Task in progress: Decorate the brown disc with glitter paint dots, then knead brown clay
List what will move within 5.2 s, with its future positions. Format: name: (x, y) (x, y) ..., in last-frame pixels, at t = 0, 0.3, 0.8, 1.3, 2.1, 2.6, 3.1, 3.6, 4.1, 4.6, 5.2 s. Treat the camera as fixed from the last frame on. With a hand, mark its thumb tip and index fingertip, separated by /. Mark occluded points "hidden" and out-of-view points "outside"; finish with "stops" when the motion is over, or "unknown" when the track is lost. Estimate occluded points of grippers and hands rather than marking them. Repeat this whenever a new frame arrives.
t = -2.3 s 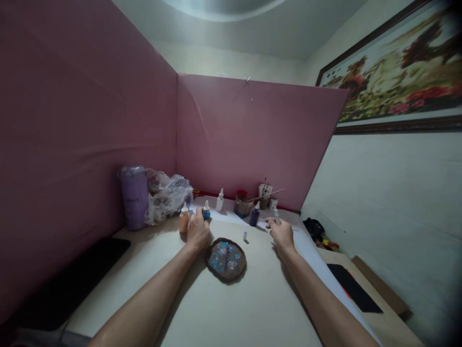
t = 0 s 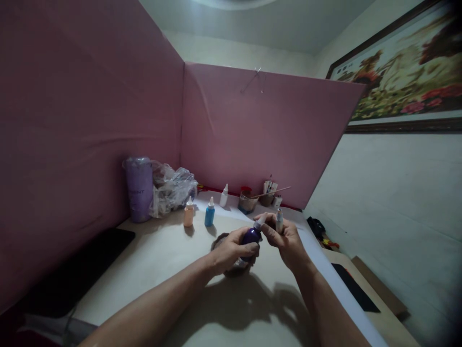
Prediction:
purple glitter paint bottle: (250, 240) (253, 246) (230, 214) (233, 217) (230, 218) (227, 216) (235, 224) (239, 230) (243, 234) (242, 232) (220, 203)
white paint pen: (279, 219) (288, 219) (274, 221) (270, 227) (260, 216) (273, 217) (269, 224) (262, 222) (263, 225) (281, 217) (252, 230)
translucent nozzle cap: (260, 223) (269, 218) (266, 228) (265, 231) (263, 235) stops
left hand: (261, 246)/(258, 240) (259, 249)/(264, 246) (242, 219)/(237, 216) (244, 222)/(239, 219) (240, 225)/(236, 216) (237, 223)/(234, 213) (241, 235)/(243, 222) (245, 242)/(249, 227) (249, 246)/(255, 231) (247, 245)/(253, 228) (228, 210)/(227, 195)
right hand: (260, 225)/(257, 222) (271, 220)/(263, 215) (264, 223)/(270, 230) (263, 232)/(267, 236) (261, 220)/(267, 221) (271, 216)/(269, 211) (272, 218)/(269, 221) (268, 219)/(265, 219) (266, 221)/(264, 222) (290, 210)/(287, 215) (256, 221)/(259, 226)

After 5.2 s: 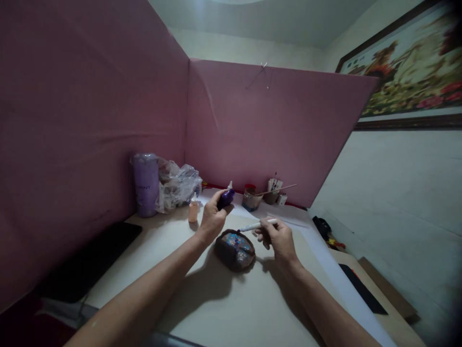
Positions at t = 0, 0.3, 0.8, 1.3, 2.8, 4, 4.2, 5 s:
purple glitter paint bottle: (225, 200) (217, 200) (206, 197) (208, 198) stops
white paint pen: (257, 227) (248, 235) (242, 241) (242, 242) (241, 241) (243, 239) (242, 239) (246, 244)
left hand: (233, 206)/(232, 192) (224, 204)/(222, 192) (212, 201)/(207, 189) (213, 204)/(210, 191) stops
right hand: (261, 218)/(263, 223) (252, 231)/(254, 232) (246, 238)/(247, 239) (245, 238)/(245, 240) (244, 236)/(244, 238) (245, 235)/(246, 238) (245, 235)/(246, 238) (248, 235)/(253, 243)

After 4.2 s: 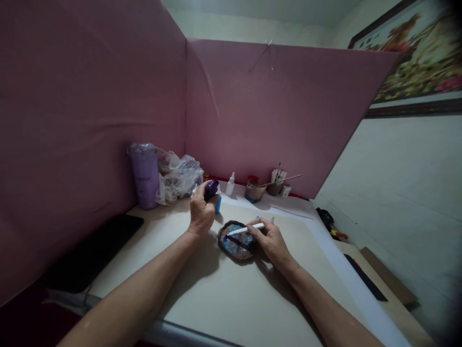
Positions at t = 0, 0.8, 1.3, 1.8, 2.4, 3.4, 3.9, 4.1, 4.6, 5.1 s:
white paint pen: (245, 229) (249, 234) (247, 234) (248, 233) (247, 234) (249, 236) stops
right hand: (249, 225)/(249, 228) (251, 225)/(256, 233) (250, 224)/(255, 234) (250, 223)/(255, 235) (249, 224)/(254, 233) (252, 223)/(259, 235) (256, 227)/(259, 233) (256, 229)/(258, 233) (257, 233)/(259, 234) (255, 234)/(258, 235)

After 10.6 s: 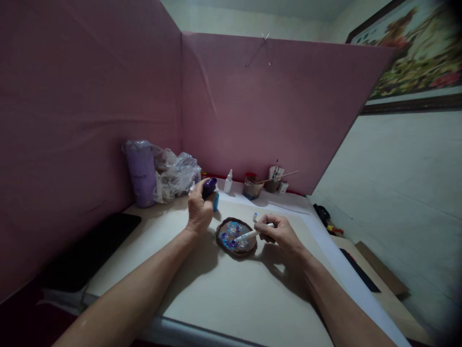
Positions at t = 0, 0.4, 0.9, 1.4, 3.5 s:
white paint pen: (253, 233) (252, 235) (252, 234) (249, 235) (269, 209)
left hand: (215, 193)/(213, 180) (215, 192)/(213, 180) (215, 193)/(213, 180) (215, 193)/(213, 180) (221, 196)/(219, 188)
right hand: (253, 224)/(260, 232) (252, 225)/(260, 232) (252, 224)/(261, 232) (249, 225)/(257, 232) (276, 206)/(277, 208)

